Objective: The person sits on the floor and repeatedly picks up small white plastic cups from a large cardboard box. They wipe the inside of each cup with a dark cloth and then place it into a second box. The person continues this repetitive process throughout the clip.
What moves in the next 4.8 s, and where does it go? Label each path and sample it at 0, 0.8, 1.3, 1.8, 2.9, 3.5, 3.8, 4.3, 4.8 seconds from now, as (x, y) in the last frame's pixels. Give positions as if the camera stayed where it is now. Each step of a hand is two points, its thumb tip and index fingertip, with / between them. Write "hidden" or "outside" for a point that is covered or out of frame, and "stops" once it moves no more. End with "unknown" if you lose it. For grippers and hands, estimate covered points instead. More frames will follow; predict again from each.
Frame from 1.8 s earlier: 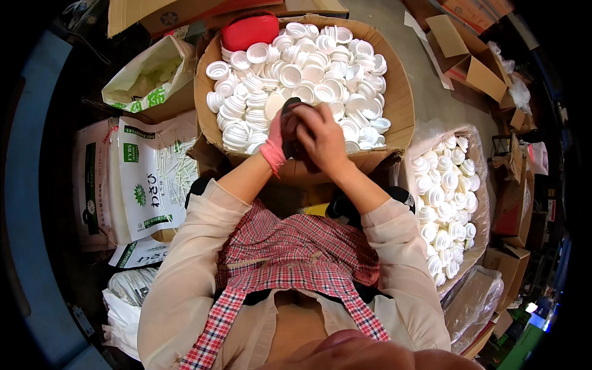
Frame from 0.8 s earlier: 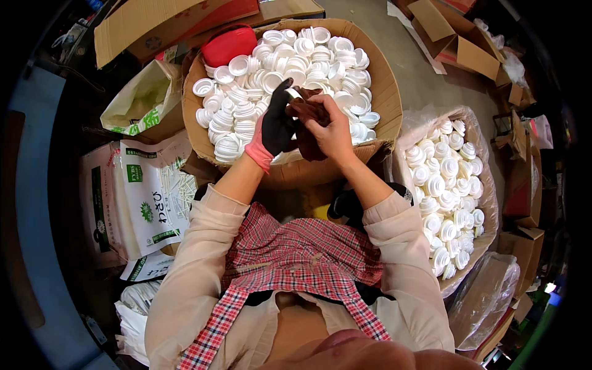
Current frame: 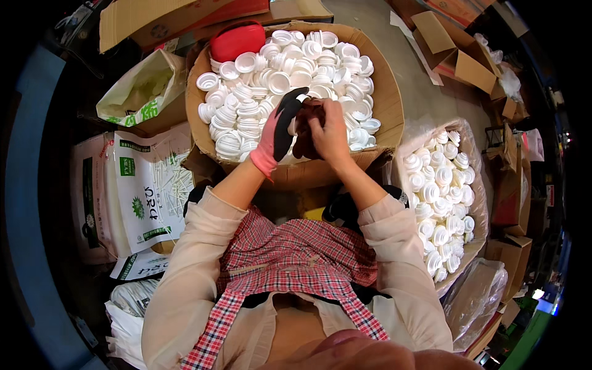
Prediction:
dark brown cloth: (306, 128) (328, 126) (285, 125) (322, 142) stops
shallow off-white plastic cup: (300, 104) (246, 127) stops
shallow off-white plastic cup: hidden hidden (295, 108) (259, 107) (247, 103) (245, 103) (248, 107) (239, 112) (219, 95)
left hand: (300, 113)/(303, 94) (283, 115)/(280, 102) (278, 91)/(305, 94) (241, 88)/(266, 85) (233, 88)/(248, 80) (249, 107)/(253, 86) (226, 89)/(249, 83) (220, 92)/(246, 81) (183, 89)/(221, 69)
right hand: (310, 117)/(312, 104) (333, 115)/(337, 106) (289, 144)/(287, 131) (340, 135)/(336, 117) (322, 328)/(326, 278) (261, 346)/(277, 289) (301, 338)/(287, 307) (312, 318)/(284, 305) (298, 102)/(297, 95)

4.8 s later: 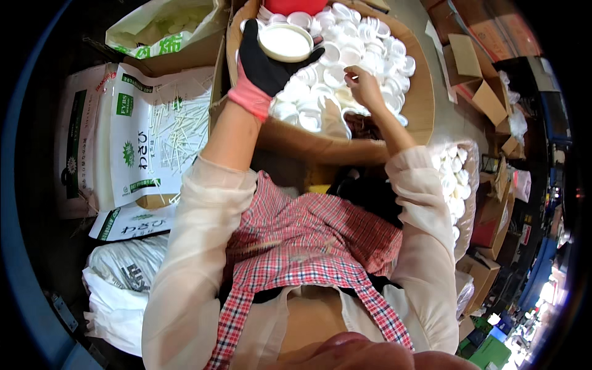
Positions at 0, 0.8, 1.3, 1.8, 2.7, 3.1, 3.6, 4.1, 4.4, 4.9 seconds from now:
shallow off-white plastic cup: (285, 43) (332, 66) (335, 81) (347, 78) (350, 63) (346, 74) (351, 81) (353, 83) (361, 83) (364, 79)
white ridged plastic cap: hidden (379, 76) (368, 111) (371, 114) (388, 84) (377, 86) (370, 87) (367, 88) (371, 89) (365, 84)
left hand: (246, 21)/(295, 17) (306, 30)/(348, 43) (340, 82)/(346, 62) (338, 106)/(351, 68) (348, 44)/(364, 45) (360, 80)/(356, 62) (365, 90)/(366, 61) (370, 97)/(375, 62) (376, 95)/(373, 66) (375, 87)/(374, 64)
right hand: (345, 78)/(344, 71) (397, 86)/(391, 65) (369, 126)/(358, 109) (376, 133)/(365, 109) (399, 98)/(392, 70) (371, 109)/(386, 72) (364, 110)/(384, 74) (360, 111)/(379, 75) (389, 92)/(388, 68) (407, 76)/(371, 66)

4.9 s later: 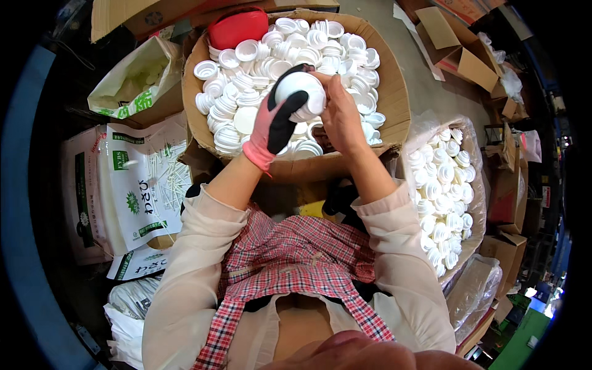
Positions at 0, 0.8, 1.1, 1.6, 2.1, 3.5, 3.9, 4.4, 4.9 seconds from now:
shallow off-white plastic cup: hidden hidden hidden hidden hidden (250, 91) (258, 94) (276, 100) (271, 101)
shallow off-white plastic cup: (300, 94) (310, 83) (312, 94) (320, 107) hidden hidden hidden hidden hidden
white ridged plastic cap: (302, 99) (312, 84) (314, 99) (323, 111) hidden hidden hidden hidden hidden
white ridged plastic cap: hidden hidden hidden hidden hidden (296, 96) (324, 86) (294, 103) (291, 104)
left hand: (308, 100)/(307, 75) (306, 99)/(310, 91) (316, 101)/(315, 90) (319, 117)/(311, 92) (267, 87)/(274, 81) (273, 109)/(258, 78) (245, 79)/(269, 62) (302, 113)/(291, 76) (299, 112)/(290, 73)
right hand: (343, 74)/(309, 77) (354, 65)/(321, 73) (337, 91)/(329, 88) (345, 101)/(339, 102) (444, 158)/(447, 156) (305, 94)/(312, 96) (318, 111)/(333, 82) (295, 125)/(301, 85) (292, 128)/(295, 87)

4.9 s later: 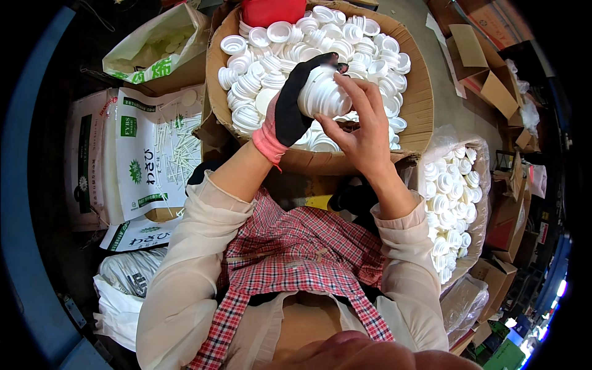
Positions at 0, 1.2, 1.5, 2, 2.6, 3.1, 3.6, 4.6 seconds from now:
shallow off-white plastic cup: (310, 87) (328, 72) hidden hidden hidden hidden hidden hidden
white ridged plastic cap: (327, 93) (340, 84) (407, 113) (423, 200) hidden hidden hidden hidden
shallow off-white plastic cup: hidden hidden (334, 104) (334, 104) (334, 104) (283, 73) (292, 72) (318, 94)
white ridged plastic cap: hidden hidden hidden hidden hidden hidden (332, 76) (335, 97)
left hand: (333, 104)/(331, 62) (330, 88)/(326, 70) (343, 91)/(348, 77) (338, 96)/(341, 93) (284, 66)/(294, 57) (240, 54)/(281, 56) (248, 50)/(297, 46) (336, 107)/(335, 70)
right hand: (324, 118)/(336, 78) (353, 99)/(354, 71) (416, 126)/(420, 112) (428, 198)/(430, 197) (344, 112)/(346, 107) (342, 79)/(346, 72) (353, 91)/(347, 84) (341, 123)/(342, 91)

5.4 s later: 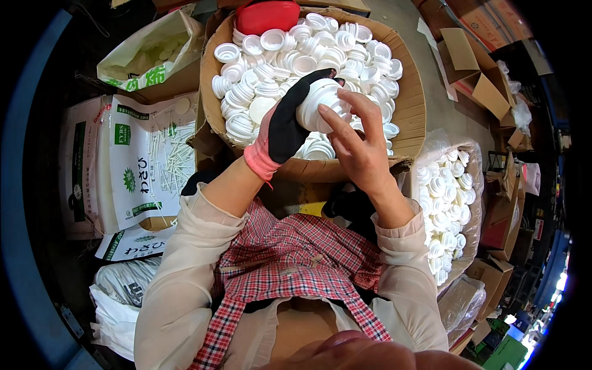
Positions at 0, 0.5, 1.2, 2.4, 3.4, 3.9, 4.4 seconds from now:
shallow off-white plastic cup: (262, 110) (262, 110) (262, 110) (262, 110) (238, 52) (269, 70) (295, 84)
shallow off-white plastic cup: (309, 104) (318, 116) (337, 100) hidden hidden hidden hidden
white ridged plastic cap: (326, 105) (345, 122) (372, 118) hidden hidden hidden hidden
white ridged plastic cap: hidden hidden hidden hidden hidden (318, 91) (344, 119)
left hand: (328, 116)/(330, 74) (350, 143)/(353, 93) (329, 104)/(340, 87) (234, 60)/(249, 46) (204, 55)/(255, 43) (260, 78)/(276, 58) (270, 71)/(300, 78)
right hand: (339, 133)/(322, 109) (379, 89)/(345, 100) (380, 132)/(385, 114) (316, 128)/(322, 107) (300, 108)/(302, 99) (325, 92)/(334, 93) (338, 138)/(338, 114)

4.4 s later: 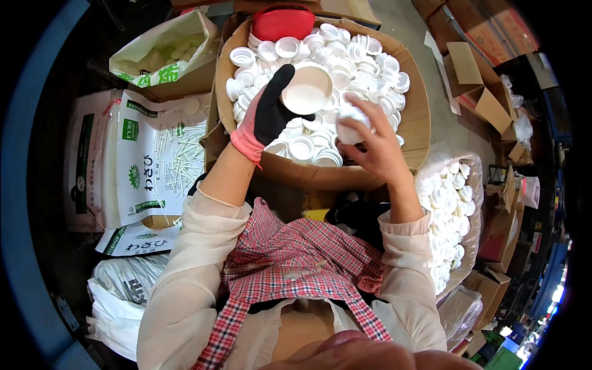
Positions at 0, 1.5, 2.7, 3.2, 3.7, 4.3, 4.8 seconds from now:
shallow off-white plastic cup: (306, 89) (321, 105) hidden hidden hidden hidden hidden
white ridged plastic cap: (352, 125) (338, 114) (404, 144) hidden hidden hidden hidden
left hand: (285, 74)/(312, 84) (322, 103)/(343, 83) (332, 108)/(344, 88) (323, 103)/(330, 100) (263, 123)/(258, 106) outside outside
right hand: (346, 144)/(348, 120) (326, 138)/(355, 100) (403, 159)/(415, 141) (453, 219)/(460, 227) (396, 170)/(388, 167) (347, 184)/(346, 182) (348, 177)/(347, 175)

